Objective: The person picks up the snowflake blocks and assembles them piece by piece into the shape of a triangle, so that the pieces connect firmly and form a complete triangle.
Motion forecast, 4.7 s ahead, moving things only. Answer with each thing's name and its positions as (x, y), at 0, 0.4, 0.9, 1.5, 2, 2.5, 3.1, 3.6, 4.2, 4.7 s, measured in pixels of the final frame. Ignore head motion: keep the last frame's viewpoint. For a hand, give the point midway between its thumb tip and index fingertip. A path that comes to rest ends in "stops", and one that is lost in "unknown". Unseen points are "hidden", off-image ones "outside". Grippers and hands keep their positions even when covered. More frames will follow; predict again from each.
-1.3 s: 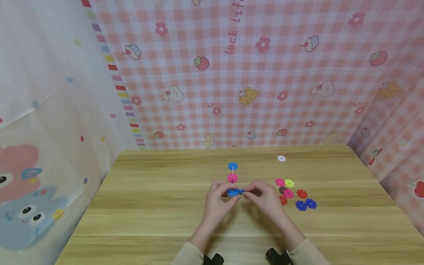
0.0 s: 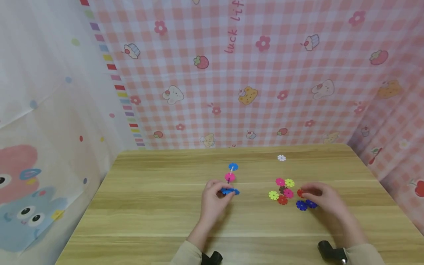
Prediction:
red snowflake block: (301, 193) (301, 193) (302, 193) (296, 187) (263, 194) (247, 197) (246, 198) (245, 198) (244, 194) (242, 195)
right hand: (296, 189) (302, 192) (296, 190) (291, 182) (261, 189) (246, 192) (243, 194) (243, 193) (242, 188) (242, 189)

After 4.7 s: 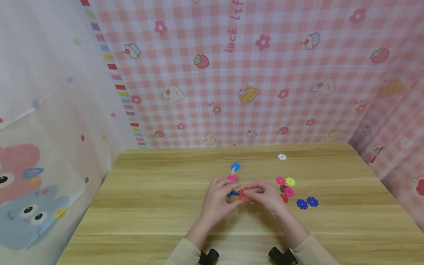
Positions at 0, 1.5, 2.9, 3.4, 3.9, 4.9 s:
multicolored snowflake block chain: (233, 178) (225, 178) (226, 179) (228, 180) (227, 180) (223, 176)
pink snowflake block: (289, 192) hidden (281, 188) (255, 192) (246, 193) (245, 193)
right hand: (243, 188) (279, 185) (278, 184) (253, 188) (245, 190) (245, 190)

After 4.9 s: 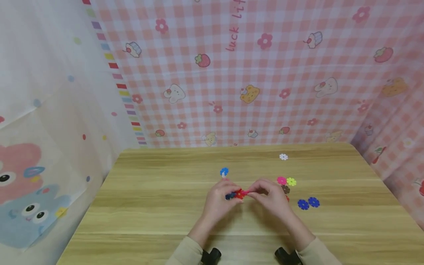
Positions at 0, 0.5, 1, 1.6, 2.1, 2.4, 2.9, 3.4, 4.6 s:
yellow snowflake block: (291, 182) (291, 182) (291, 182) (291, 182) (291, 181) (295, 180) (284, 186) (260, 191) (253, 190)
right hand: (246, 190) (245, 189) (264, 179) (287, 176) (286, 179) (288, 177) (279, 180) (257, 186) (251, 186)

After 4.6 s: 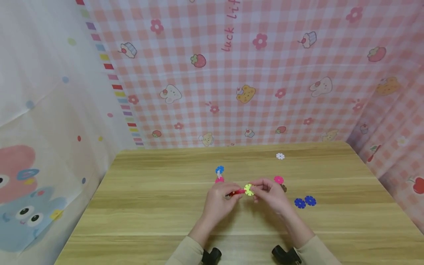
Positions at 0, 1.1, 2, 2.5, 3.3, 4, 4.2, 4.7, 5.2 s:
multicolored snowflake block chain: (219, 180) (219, 179) (224, 178) (221, 181) (219, 185) (219, 176) (217, 182) (214, 185) (211, 186)
pink snowflake block: (240, 191) (240, 196) (241, 192) (241, 197) (241, 200) (239, 195) (239, 196) (238, 197) (235, 197)
yellow snowflake block: (249, 190) (248, 198) (248, 194) (249, 198) (249, 199) (247, 196) (246, 196) (245, 197) (242, 197)
left hand: (240, 189) (239, 191) (235, 188) (221, 175) (218, 169) (239, 186) (242, 193) (241, 194) (238, 195)
right hand: (247, 185) (247, 193) (247, 189) (248, 192) (247, 193) (246, 191) (245, 191) (246, 192) (268, 179)

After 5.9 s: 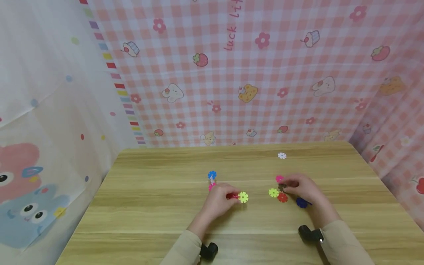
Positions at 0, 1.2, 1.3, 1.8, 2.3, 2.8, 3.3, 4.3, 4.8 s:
multicolored snowflake block chain: (212, 185) (213, 186) (213, 186) (213, 187) (214, 187) (212, 188) (213, 189) (219, 194) (218, 194)
red snowflake block: (230, 196) (232, 196) (232, 196) (232, 196) (233, 196) (232, 195) (233, 196) (235, 200) (233, 205)
brown snowflake block: (282, 187) (269, 188) (263, 191) (254, 194) (254, 195) (252, 195) (253, 195) (257, 196) (255, 200)
left hand: (239, 194) (240, 194) (241, 194) (241, 193) (242, 194) (241, 192) (242, 193) (217, 175) (217, 176)
right hand: (277, 184) (267, 185) (261, 189) (251, 193) (251, 193) (251, 193) (251, 193) (255, 194) (252, 197)

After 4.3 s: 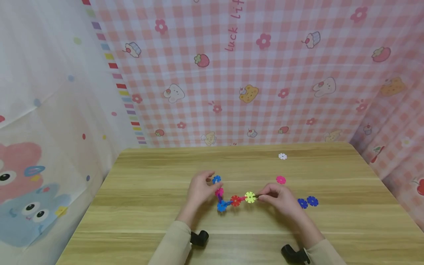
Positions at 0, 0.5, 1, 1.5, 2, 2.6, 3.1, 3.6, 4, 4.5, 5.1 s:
red snowflake block: (236, 200) (233, 205) stops
pink snowflake block: (243, 199) (241, 203) (239, 207) stops
yellow snowflake block: (250, 197) (247, 201) (247, 205) stops
brown snowflake block: (258, 196) (255, 200) (254, 205) (254, 207) stops
yellow snowflake block: (273, 194) (273, 194) (273, 194) (273, 194) (274, 192) (259, 185) (235, 180) (227, 178) stops
right hand: (256, 194) (252, 197) (254, 200) (269, 188) (267, 190) (254, 183) (233, 178) (227, 175) stops

